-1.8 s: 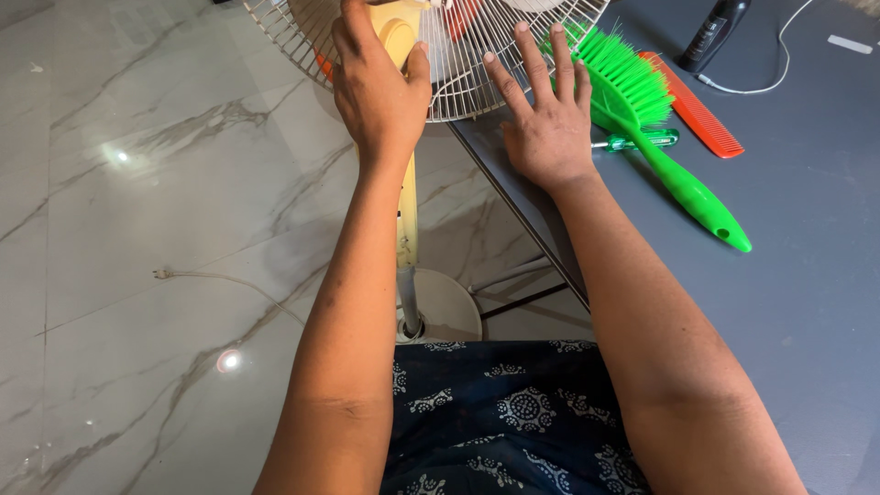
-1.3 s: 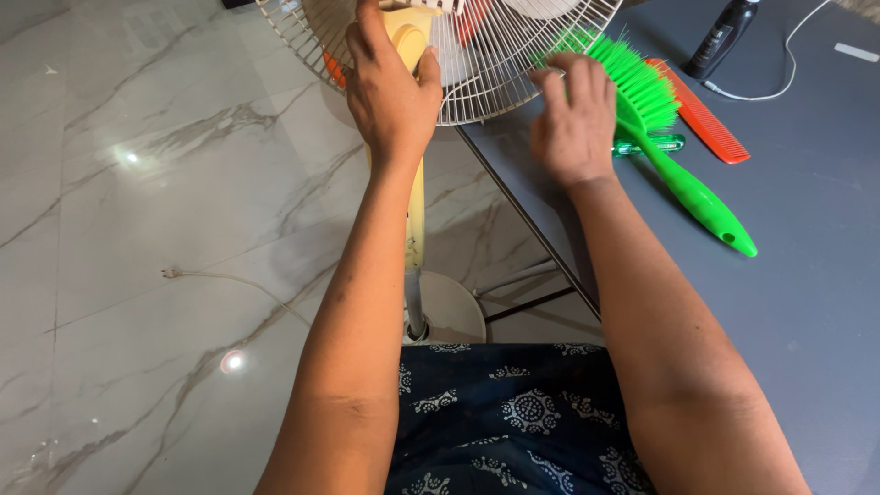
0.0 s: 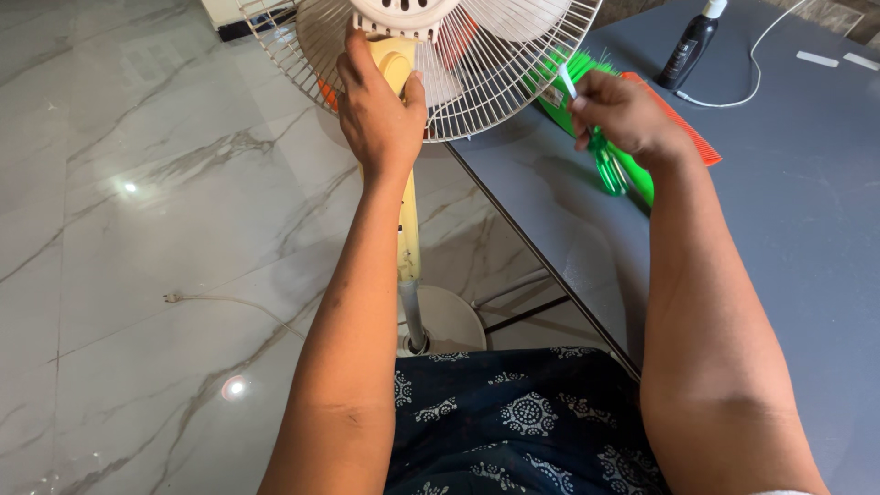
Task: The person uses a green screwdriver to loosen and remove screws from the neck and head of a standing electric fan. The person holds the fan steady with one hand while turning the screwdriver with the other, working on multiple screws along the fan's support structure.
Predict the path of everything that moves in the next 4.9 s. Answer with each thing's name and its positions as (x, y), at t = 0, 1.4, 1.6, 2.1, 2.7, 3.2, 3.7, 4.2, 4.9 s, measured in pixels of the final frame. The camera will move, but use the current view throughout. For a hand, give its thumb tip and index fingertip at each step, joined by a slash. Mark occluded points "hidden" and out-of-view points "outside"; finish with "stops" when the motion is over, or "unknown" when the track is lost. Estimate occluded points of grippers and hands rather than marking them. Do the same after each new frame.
green-handled screwdriver: (595, 140) (465, 55) (452, 52) (456, 46) (452, 48) (469, 43) (469, 39) (456, 44) (500, 38)
right hand: (571, 103)/(566, 106) (505, 78)/(496, 56) (485, 73)/(477, 55) (480, 48)/(512, 15) (473, 60)/(499, 30) (490, 43)/(521, 26) (485, 52)/(513, 27) (468, 63)/(485, 30) (538, 25)/(557, 29)

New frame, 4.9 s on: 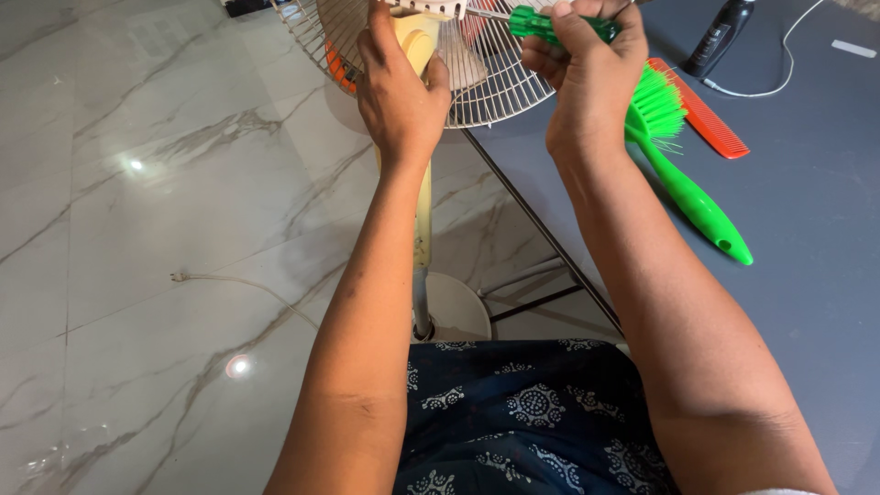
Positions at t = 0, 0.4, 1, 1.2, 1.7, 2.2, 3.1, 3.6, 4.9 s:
green-handled screwdriver: (527, 22) (463, 45) (481, 34) (473, 33) (491, 23) (531, 18) (514, 44) (532, 66) (552, 54)
right hand: (565, 9)/(585, 13) (469, 74)/(467, 63) (490, 51)/(501, 44) (477, 54)/(488, 44) (502, 34)/(516, 29) (571, 10)/outside (524, 72)/(535, 67) (559, 87)/(548, 54) (563, 84)/(574, 51)

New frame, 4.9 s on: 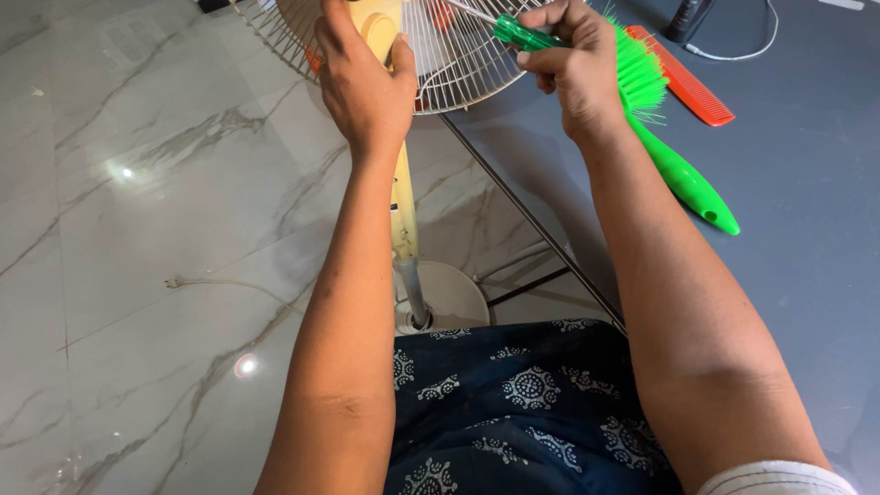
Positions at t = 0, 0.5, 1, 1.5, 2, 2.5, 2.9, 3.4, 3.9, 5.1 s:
green-handled screwdriver: (510, 30) (467, 18) (443, 21) (409, 25) (405, 30) (438, 17) (430, 33) (435, 17) (417, 22) outside
right hand: (524, 61)/(532, 26) (484, 46)/(482, 13) unknown

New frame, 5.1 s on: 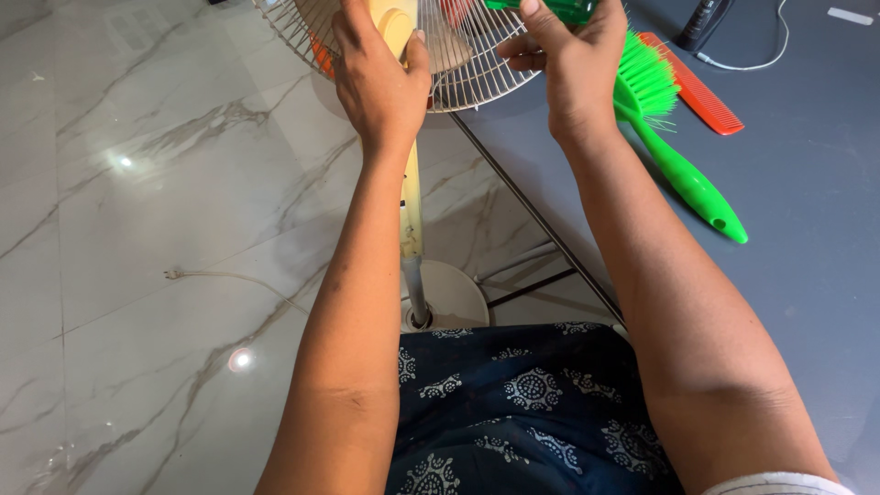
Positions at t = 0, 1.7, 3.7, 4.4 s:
green-handled screwdriver: (506, 3) hidden hidden (455, 23)

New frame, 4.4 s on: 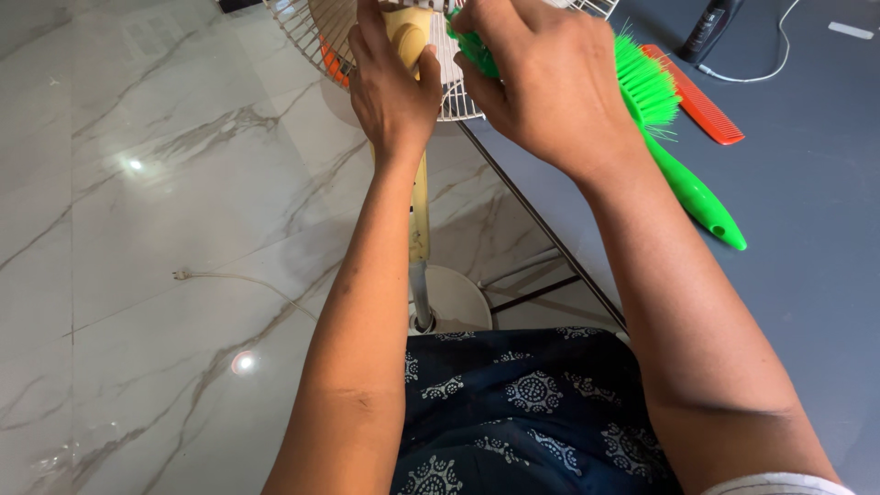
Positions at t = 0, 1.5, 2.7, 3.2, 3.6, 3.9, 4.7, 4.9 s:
green-handled screwdriver: (463, 33) (292, 5) outside outside outside (347, 0) outside outside
left hand: (427, 51)/outside outside outside outside outside outside outside outside
right hand: (472, 63)/(476, 30) (484, 134)/(466, 85) (502, 120)/(475, 67) (504, 117)/(473, 68) (508, 117)/(474, 67) stops

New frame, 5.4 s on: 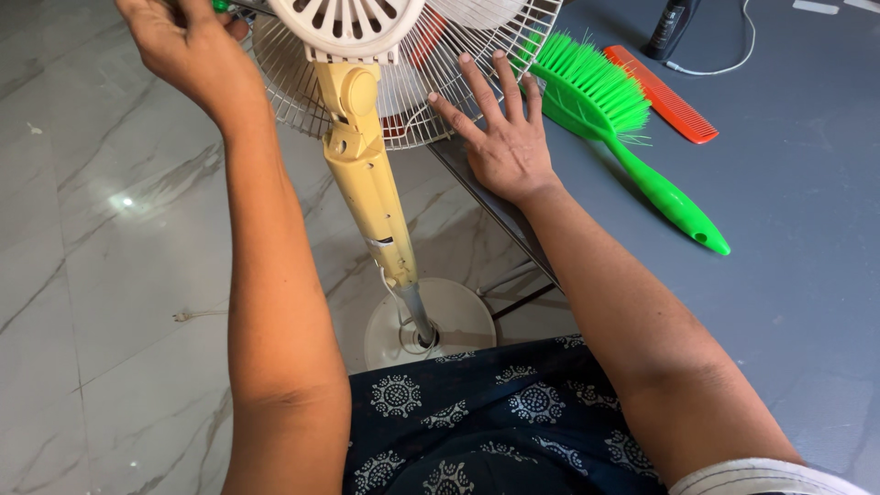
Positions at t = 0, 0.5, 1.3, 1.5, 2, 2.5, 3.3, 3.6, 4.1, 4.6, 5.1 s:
green-handled screwdriver: (219, 4) (234, 13) (242, 13) (242, 18) (263, 39) (227, 13) (232, 21) (262, 37) (251, 40) (259, 35) (209, 36)
left hand: outside outside outside (224, 0)/outside (259, 31)/(246, 23) (213, 5)/outside (214, 8)/outside (247, 24)/(231, 12) (238, 27)/(243, 26) (240, 19)/(243, 22) (188, 20)/(191, 9)

